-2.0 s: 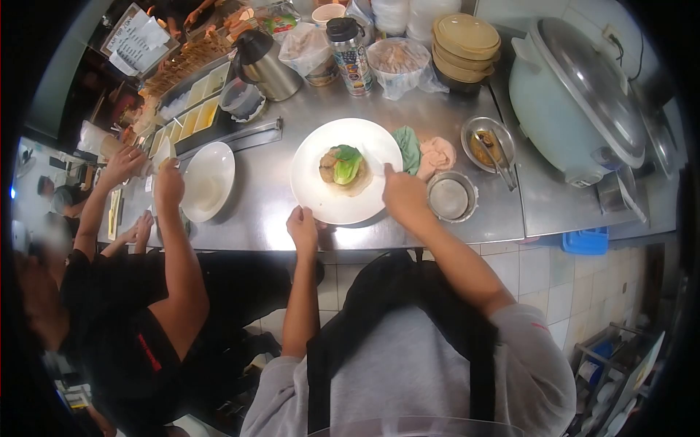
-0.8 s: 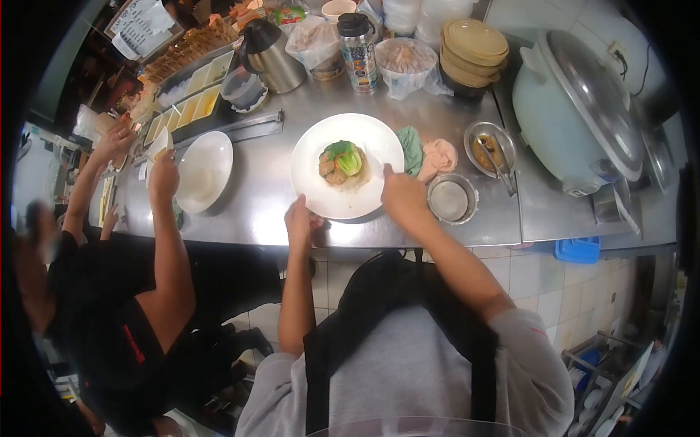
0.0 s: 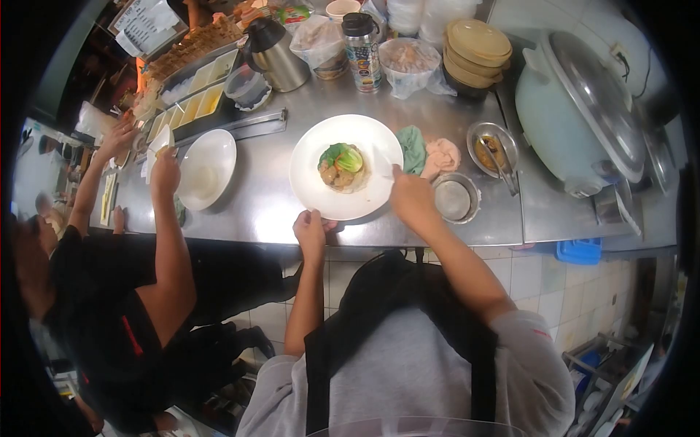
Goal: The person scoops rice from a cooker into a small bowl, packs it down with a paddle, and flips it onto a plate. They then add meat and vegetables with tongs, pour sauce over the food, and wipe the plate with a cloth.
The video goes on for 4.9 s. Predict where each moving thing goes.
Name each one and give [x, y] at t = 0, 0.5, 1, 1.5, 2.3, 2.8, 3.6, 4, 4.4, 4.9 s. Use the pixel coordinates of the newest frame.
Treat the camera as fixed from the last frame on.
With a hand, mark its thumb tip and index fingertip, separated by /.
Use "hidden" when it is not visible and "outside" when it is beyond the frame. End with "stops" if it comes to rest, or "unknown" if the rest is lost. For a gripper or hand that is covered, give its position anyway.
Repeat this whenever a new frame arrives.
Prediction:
white plate with rice, meat and greens: [346, 167] [347, 167] [342, 170] [342, 169] [354, 168] [354, 168] [336, 173] [322, 180] [328, 176] [320, 175]
pink cloth: [441, 156] [441, 156] [441, 156] [441, 156] [441, 156] [439, 157] [393, 130] [339, 118] [393, 163] [387, 178]
green cloth: [411, 147] [411, 147] [411, 147] [411, 147] [411, 147] [426, 137] [393, 154] stops
left hand: [315, 209]/[322, 211] [302, 197]/[308, 195] [320, 214]/[315, 211] [337, 225]/[326, 217] [450, 163]/[449, 148] [426, 150]/[422, 134] [283, 180]/[282, 177] [277, 156]/[280, 153] [275, 173]/[278, 170] [275, 197]/[274, 194]
right hand: [395, 188]/[396, 175] [388, 191]/[390, 175] [388, 195]/[390, 181] [409, 188]/[407, 167] [640, 216]/[642, 211] [493, 157]/[486, 154] [347, 107]/[348, 103] [329, 143]/[325, 144] [356, 192]/[354, 188] [363, 157]/[363, 157]

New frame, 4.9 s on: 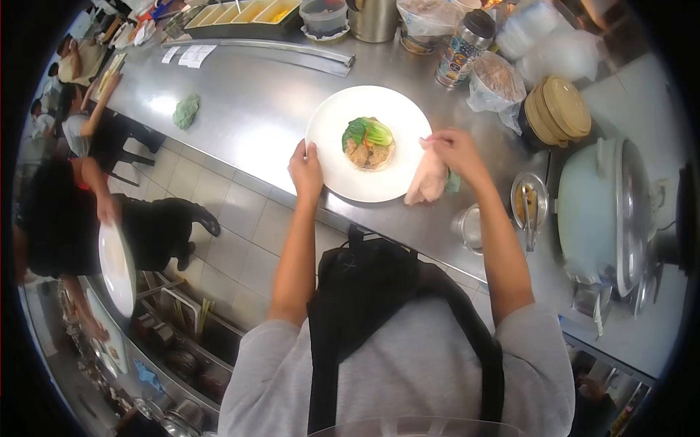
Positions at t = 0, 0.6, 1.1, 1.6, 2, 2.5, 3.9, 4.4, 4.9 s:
white plate with rice, meat and greens: [369, 143] [375, 140] [375, 140] [375, 140] [376, 140] [395, 133] [410, 130] stops
pink cloth: [428, 177] [445, 175] [449, 174] [445, 187] stops
metal tongs: [530, 219] [530, 219] [530, 219] [548, 216] [542, 217] [548, 223] [448, 150] [485, 169] [454, 146]
dark mushroom piece: [528, 196] [528, 196] [528, 196] [528, 196] [532, 197] [534, 196] [419, 129] [433, 134] [433, 134]
left hand: [312, 143]/[311, 139] [441, 190]/[449, 172] [462, 206]/[466, 192] [351, 198]/[341, 186] [326, 174]/[322, 169] [354, 161]/[355, 156] [277, 188]/[271, 180] [405, 172]/[402, 158] [357, 202]/[355, 192]
right hand: [426, 150]/[424, 149] [472, 158]/[472, 157] [528, 268]/[526, 269] [541, 235]/[550, 229] [545, 238]/[549, 228] [549, 240]/[554, 236] [462, 173]/[465, 160] [495, 192]/[498, 179] [464, 163]/[466, 151]

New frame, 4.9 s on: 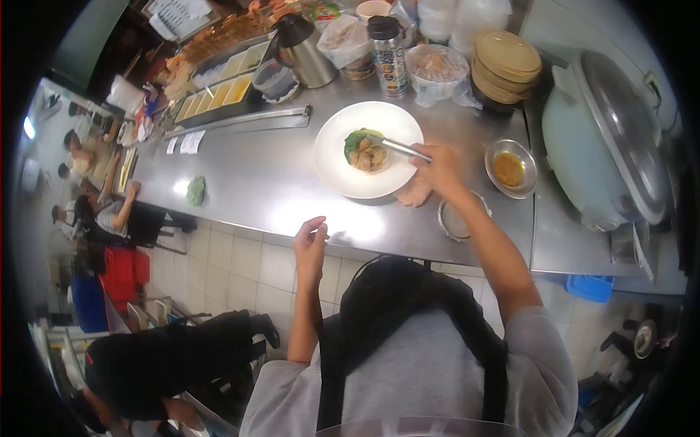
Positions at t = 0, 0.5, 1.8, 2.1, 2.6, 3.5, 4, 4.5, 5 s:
metal tongs: [402, 149] [381, 152] [388, 151] [388, 154] [518, 162] [547, 201] [514, 184] stops
steel sauce bowl: [511, 168] [511, 168] [511, 168] [511, 168] [511, 168] [442, 116] [337, 141] stops
left hand: [326, 226]/[325, 219] [315, 236]/[314, 229] [305, 232]/[308, 228] [305, 232]/[307, 229] [462, 166]/[461, 161] [409, 106]/[403, 107] [306, 132]/[307, 133] [310, 131]/[309, 131] [314, 128]/[314, 129]
right hand: [413, 160]/[413, 148] [414, 165]/[399, 148] [413, 161]/[401, 146] [413, 164]/[402, 149] [513, 181]/[515, 168] [545, 225]/[545, 214] [515, 209]/[517, 198] stops

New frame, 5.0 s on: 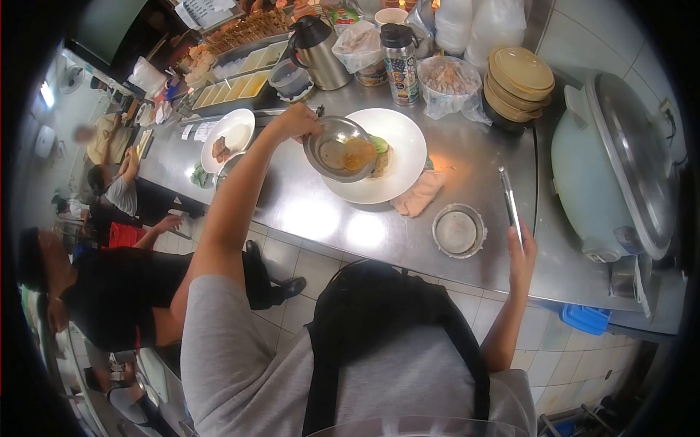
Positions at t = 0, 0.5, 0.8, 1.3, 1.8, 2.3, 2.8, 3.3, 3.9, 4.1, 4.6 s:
metal tongs: [511, 204] [514, 204] [515, 203] [513, 200] [508, 198] [430, 163] [387, 143] [392, 139] [390, 154] [397, 150] [441, 139]
steel sauce bowl: [340, 149] [335, 145] [326, 140] [326, 139] [331, 135] [329, 139] [323, 142] [321, 135] [325, 134] [327, 133] [340, 135]
left hand: [318, 130]/[319, 131] [314, 128]/[311, 130] [304, 125]/[301, 125] [305, 122]/[302, 122] [306, 120]/[306, 119] [305, 124]/[305, 121] [299, 130]/[297, 133] [291, 123]/[294, 122] [294, 127]/[297, 126] [295, 130]/[300, 129] [306, 133]/[315, 132]
right hand: [511, 229]/[515, 219] [514, 227]/[518, 218] [515, 225]/[519, 216] [513, 224]/[518, 214] [509, 222]/[514, 212] [450, 184]/[458, 164] [407, 160]/[408, 150] [411, 155]/[414, 145] [410, 165]/[413, 159] [411, 166]/[416, 157] [449, 167]/[456, 158]

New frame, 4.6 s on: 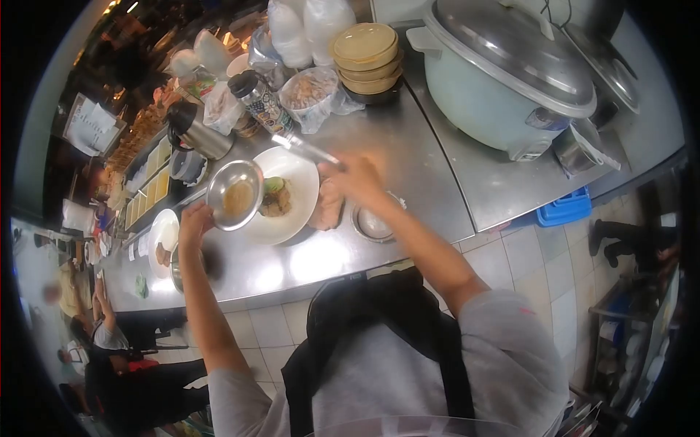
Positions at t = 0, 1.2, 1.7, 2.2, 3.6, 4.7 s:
pink cloth: [327, 205] [327, 205] hidden hidden [361, 191] [466, 224]
metal tongs: [308, 151] [409, 161] [424, 153] stops
steel sauce bowl: [235, 194] [388, 159] stops
small steel rice mold bowl: [376, 220] [378, 215] [380, 145] stops
left hand: [210, 207]/[217, 202] [357, 220]/[350, 218] [360, 153]/[354, 157] [345, 187]/[339, 187] [256, 243]/[279, 244] [343, 286]/[352, 286]
right hand: [326, 169]/[332, 157] [423, 175]/[426, 144] [434, 155]/[444, 138] [426, 174]/[431, 163] [357, 209]/[360, 191] [476, 219]/[473, 218]

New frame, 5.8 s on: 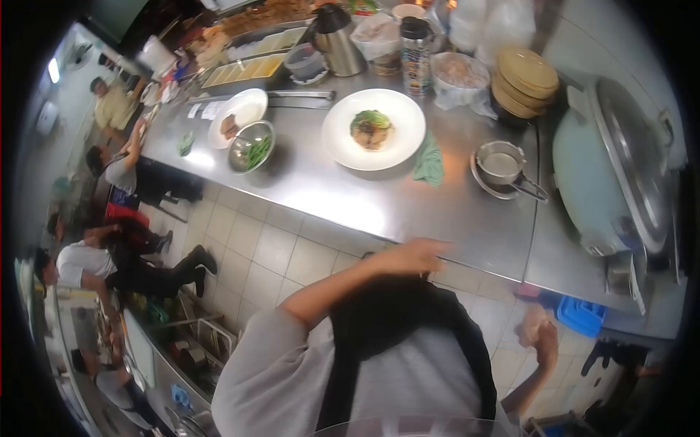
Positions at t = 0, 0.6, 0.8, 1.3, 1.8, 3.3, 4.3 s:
white plate with rice, meat and greens: [373, 129] [373, 129] [373, 129] [373, 129] [374, 129] [159, 154] [165, 130]
pink cloth: [534, 326] [417, 231] [379, 221] [410, 151] [409, 206] [414, 184] [414, 184]
dark mushroom piece: [367, 128] [367, 128] [367, 128] [367, 128] [367, 128] [155, 155] [161, 130]
left hand: [446, 266]/[451, 254] [426, 243]/[433, 230] [402, 241]/[408, 228] [316, 150]/[325, 157] [340, 141]/[347, 141] [149, 171]/[154, 168] [149, 136]/[156, 138]
right hand: [540, 324]/[536, 319] [432, 217]/[418, 215] [410, 217]/[399, 216] [401, 138]/[404, 136] [405, 169]/[407, 173] [178, 89]/[184, 81] [183, 58]/[190, 49]

